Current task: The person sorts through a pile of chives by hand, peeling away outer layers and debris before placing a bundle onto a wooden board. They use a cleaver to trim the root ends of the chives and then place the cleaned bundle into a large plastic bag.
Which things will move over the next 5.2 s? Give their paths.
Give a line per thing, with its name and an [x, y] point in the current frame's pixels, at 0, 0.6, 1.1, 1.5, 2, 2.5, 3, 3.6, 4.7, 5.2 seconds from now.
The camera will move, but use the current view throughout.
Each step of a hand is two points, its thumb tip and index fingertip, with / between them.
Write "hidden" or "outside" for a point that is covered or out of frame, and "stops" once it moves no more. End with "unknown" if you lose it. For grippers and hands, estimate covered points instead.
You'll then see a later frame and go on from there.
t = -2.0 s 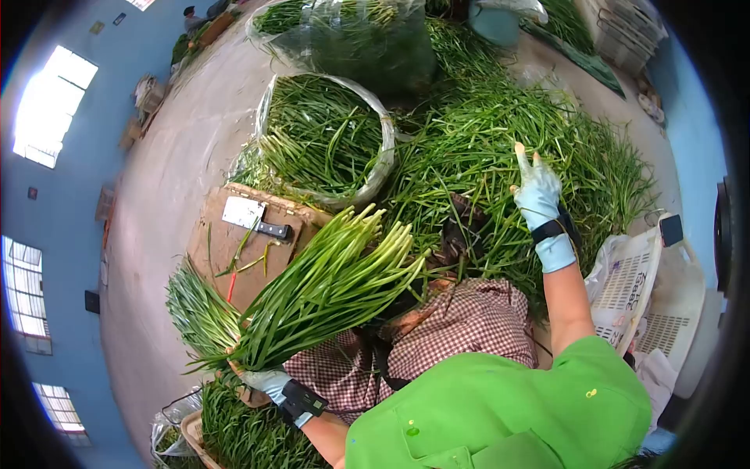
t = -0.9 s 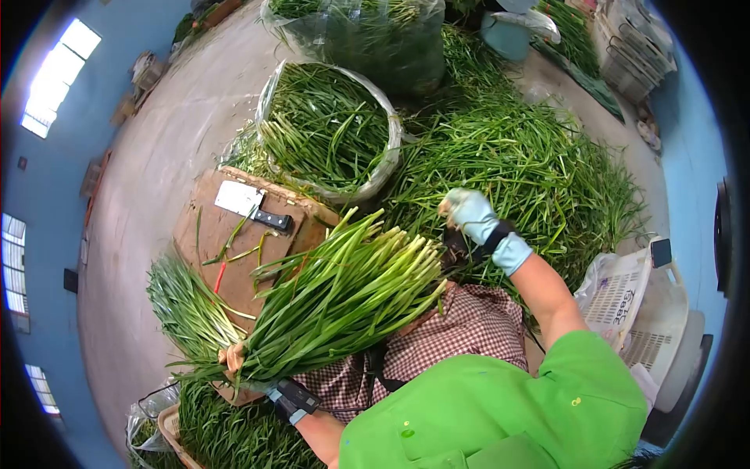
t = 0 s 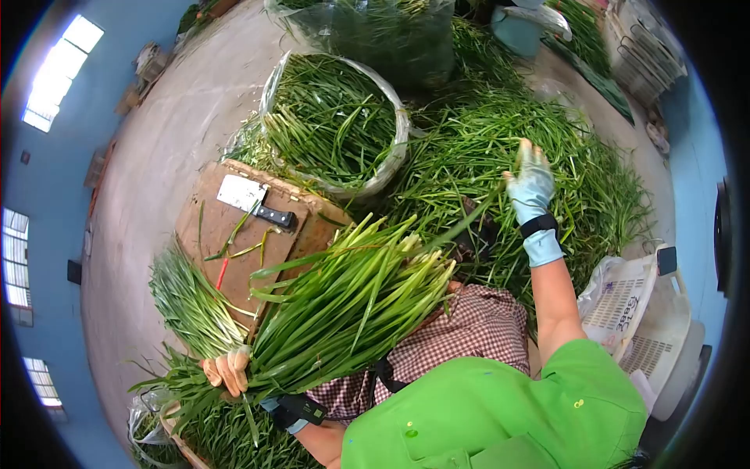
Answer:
bunch of green chives: [337, 310] [341, 316] [344, 316] [345, 319] [344, 320] [342, 324] [345, 321] [341, 309] [306, 284] [311, 279]
left hand: [221, 382]/[216, 381] [222, 397]/[220, 397] [225, 404]/[222, 399] [235, 408]/[217, 402] [221, 400]/[221, 400] [221, 400]/[215, 400] [239, 412]/[218, 405] [203, 367]/[200, 357] [227, 361]/[216, 348] [222, 358]/[225, 346]
right hand: [505, 168]/[517, 144] [424, 234]/[420, 235] [406, 245]/[393, 224] [427, 206]/[421, 209] [405, 246]/[397, 243] [498, 150]/[501, 148] [403, 230]/[405, 233] [410, 243]/[407, 242] [434, 259]/[431, 214] [442, 236]/[437, 233]

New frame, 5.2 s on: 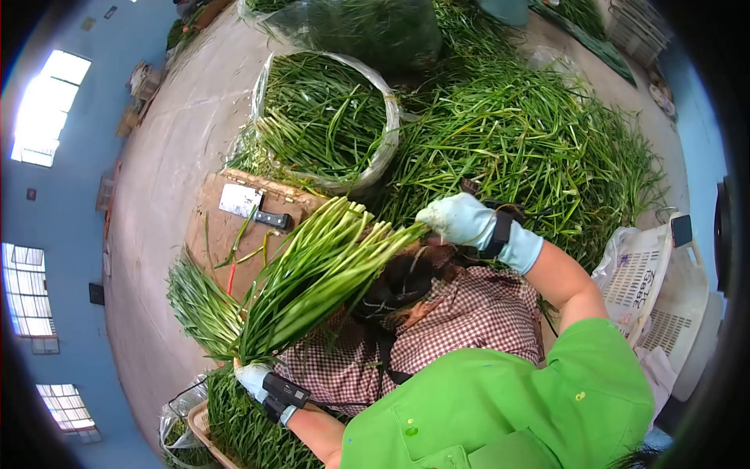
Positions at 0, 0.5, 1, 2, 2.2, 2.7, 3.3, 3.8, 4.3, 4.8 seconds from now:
bunch of green chives: [311, 277] [291, 277] [226, 168] [309, 285] [302, 286] [316, 281] [309, 290] [316, 294] [305, 297] [316, 290]
left hand: [238, 359]/[240, 347] [227, 344]/[198, 324] [163, 137]/[178, 104] [259, 362]/[231, 341] [265, 364]/[232, 343] [264, 360]/[237, 344] [261, 359]/[233, 346] [255, 364]/[233, 353] [256, 365]/[232, 350] [258, 363]/[238, 351]
right hand: [433, 223]/[428, 220] [406, 205]/[398, 136] [239, 178]/[212, 154] [368, 276]/[373, 260] [338, 292]/[343, 266] [397, 258]/[390, 268] [395, 300]/[392, 284] [467, 179]/[477, 157] [359, 245]/[363, 242] [432, 256]/[430, 249]

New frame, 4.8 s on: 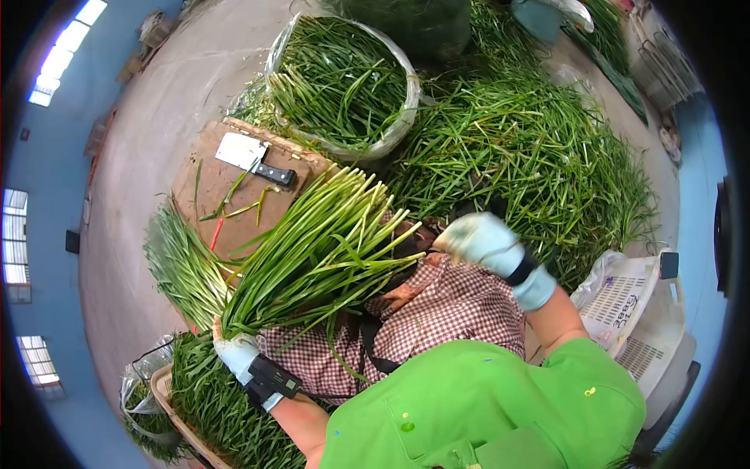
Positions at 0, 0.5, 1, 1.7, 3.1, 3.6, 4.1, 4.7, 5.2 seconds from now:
left hand: [235, 329]/[215, 314] [239, 332]/[214, 315] [236, 330]/[213, 314] [235, 329]/[211, 315] [239, 331]/[213, 316] [239, 333]/[214, 317] [245, 336]/[218, 317] [247, 337]/[218, 315] [251, 339]/[222, 318]
right hand: [444, 237]/[441, 230] [404, 212]/[405, 210] [398, 238]/[395, 231] [420, 231]/[422, 222] [396, 237]/[399, 241] [408, 275]/[404, 273] [478, 194]/[485, 175] [411, 216]/[403, 207] [422, 227]/[415, 236]

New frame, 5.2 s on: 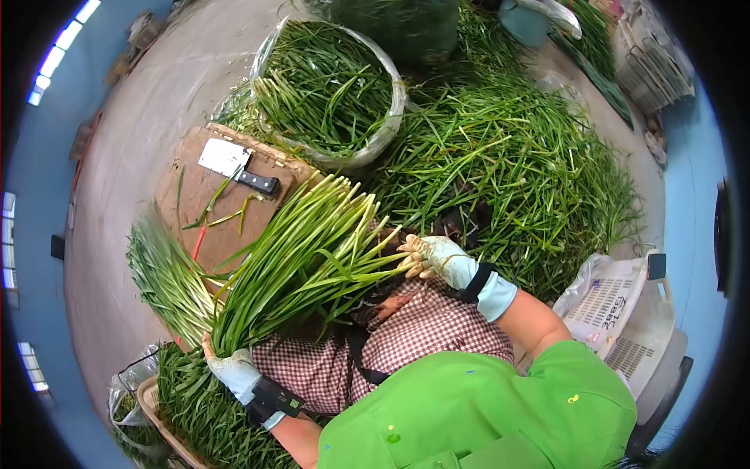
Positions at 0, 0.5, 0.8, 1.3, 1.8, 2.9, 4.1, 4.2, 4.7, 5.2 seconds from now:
left hand: [237, 352]/[206, 330] [237, 348]/[208, 332] [237, 350]/[206, 333] [237, 348]/[207, 331] [238, 345]/[209, 331] [225, 337]/[207, 328] [233, 337]/[208, 327] stops
right hand: [409, 236]/[401, 245] [385, 255]/[384, 254] [376, 247]/[371, 240] [387, 251]/[368, 244] [444, 200]/[443, 177] [377, 244]/[372, 232] [333, 300]/[334, 296] [352, 221]/[353, 219] [381, 232]/[374, 213] [433, 134]/[427, 136]

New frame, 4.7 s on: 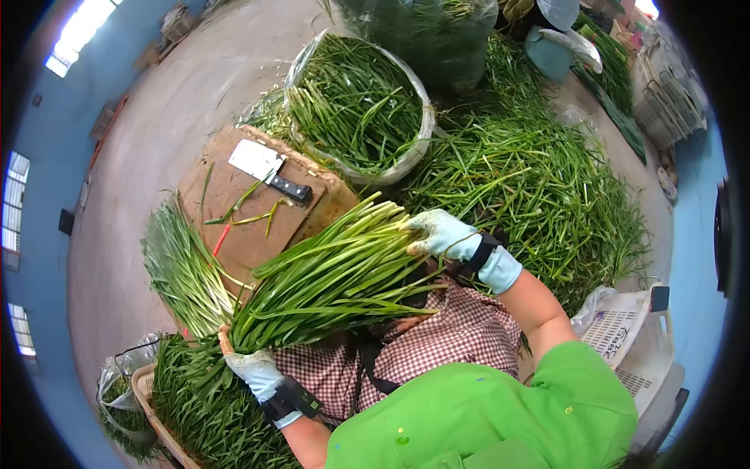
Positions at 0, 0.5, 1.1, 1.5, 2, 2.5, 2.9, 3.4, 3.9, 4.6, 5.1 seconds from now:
bunch of green chives: [328, 277] [325, 275] [321, 274] [323, 272] [314, 278] [328, 269] [308, 276] [311, 274] [320, 271] [326, 274] [312, 276]
left hand: [247, 332]/[223, 322] [253, 333]/[225, 323] [220, 335]/[226, 319] [240, 330]/[224, 319] [224, 336]/[225, 320] [235, 332]/[229, 320] [232, 332]/[228, 320] [247, 326]/[223, 313] [223, 329]/[226, 313] [216, 332]/[219, 316] [211, 333]/[214, 318]
right hand: [407, 248]/[401, 230] [462, 160]/[457, 162] [389, 257]/[389, 252] [519, 172]/[513, 160] [377, 250]/[380, 248] [483, 183]/[485, 179] [350, 241]/[348, 232] [371, 197]/[366, 197] [489, 172]/[505, 154] [420, 195]/[418, 183] [344, 186]/[348, 209]

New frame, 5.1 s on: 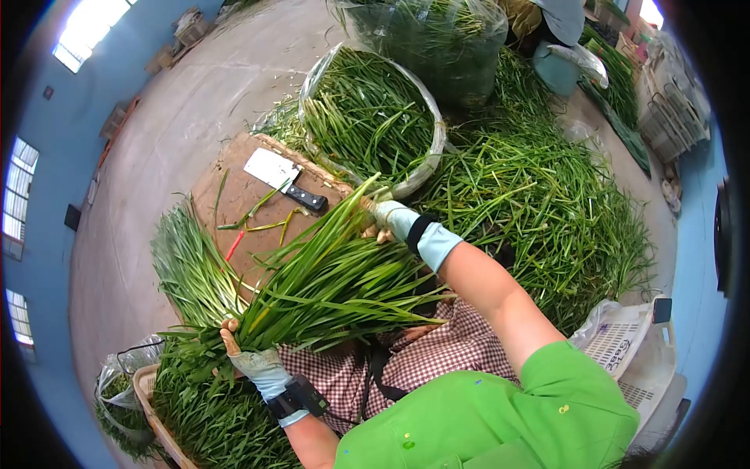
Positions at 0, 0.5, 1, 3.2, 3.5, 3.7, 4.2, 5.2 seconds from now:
bunch of green chives: [326, 284] [325, 282] [334, 282] hidden [431, 229] [390, 199] [343, 258] [347, 276]
right hand: [359, 197]/[361, 221] [363, 211]/[361, 217] [491, 176]/[487, 166] unknown

